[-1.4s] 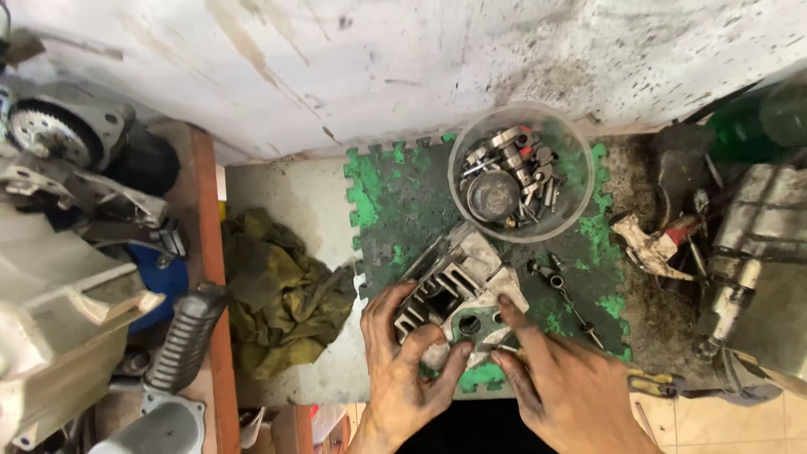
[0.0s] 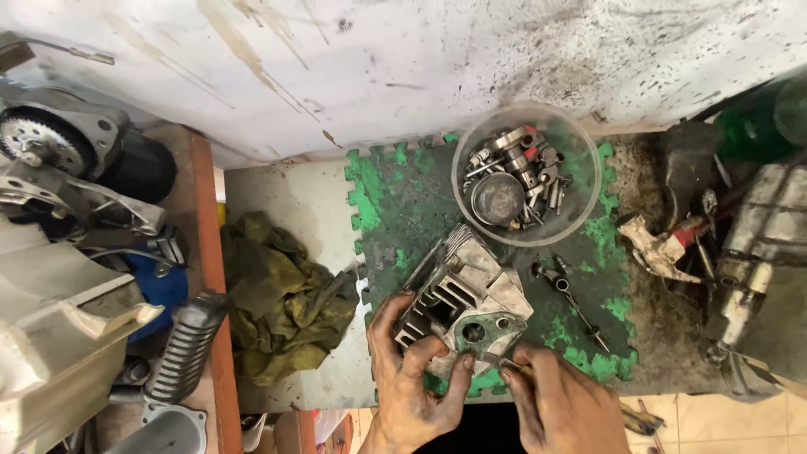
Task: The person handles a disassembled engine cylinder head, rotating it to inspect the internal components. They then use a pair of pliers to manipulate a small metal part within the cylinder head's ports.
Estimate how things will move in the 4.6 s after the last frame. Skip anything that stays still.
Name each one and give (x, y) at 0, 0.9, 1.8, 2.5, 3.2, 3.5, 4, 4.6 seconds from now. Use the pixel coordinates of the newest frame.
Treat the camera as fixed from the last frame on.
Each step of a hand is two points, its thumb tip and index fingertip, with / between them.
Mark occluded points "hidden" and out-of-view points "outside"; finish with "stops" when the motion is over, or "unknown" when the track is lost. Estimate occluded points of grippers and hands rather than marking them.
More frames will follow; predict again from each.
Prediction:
yellow and black utility knife: (625, 415) (561, 401) (663, 409) (664, 414) (659, 392) (661, 375) (692, 353) (679, 323)
left hand: (471, 362)/(442, 341) (484, 366)/(444, 342) (454, 361)/(475, 328) (464, 355)/(478, 332) (460, 352)/(471, 333) (464, 344)/(468, 335) (464, 345)/(463, 337) (459, 355)/(459, 348)
right hand: (510, 373)/(527, 356) (510, 374)/(527, 337) (526, 371)/(535, 351) (522, 354)/(540, 348) (522, 348)/(538, 344) (523, 344)/(538, 337) (544, 327)/(561, 322) (540, 326)/(551, 304)

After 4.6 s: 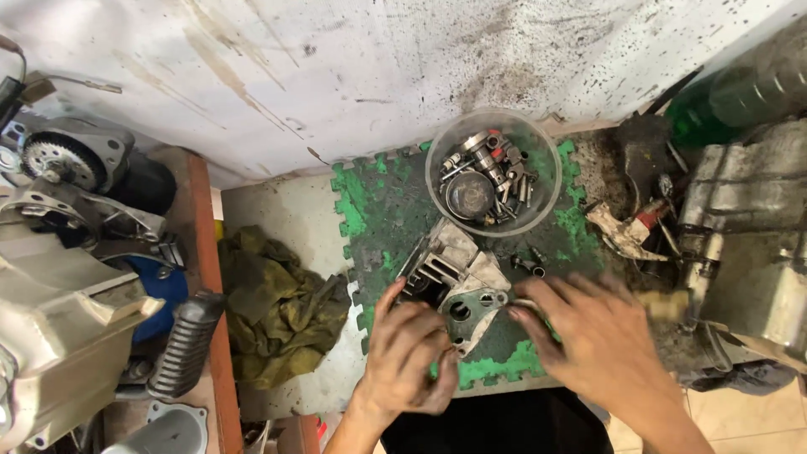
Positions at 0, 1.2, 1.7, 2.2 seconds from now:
finned metal engine cylinder head: (454, 285) (460, 316) stops
yellow and black utility knife: (648, 304) (517, 402) (525, 391) (516, 394)
left hand: (445, 347)/(444, 340) (431, 346)/(463, 316) (431, 335)/(452, 294) (457, 332)/(475, 309)
right hand: (521, 316)/(530, 294) (504, 381)/(489, 359) (511, 384)/(495, 335) (502, 386)/(487, 366)

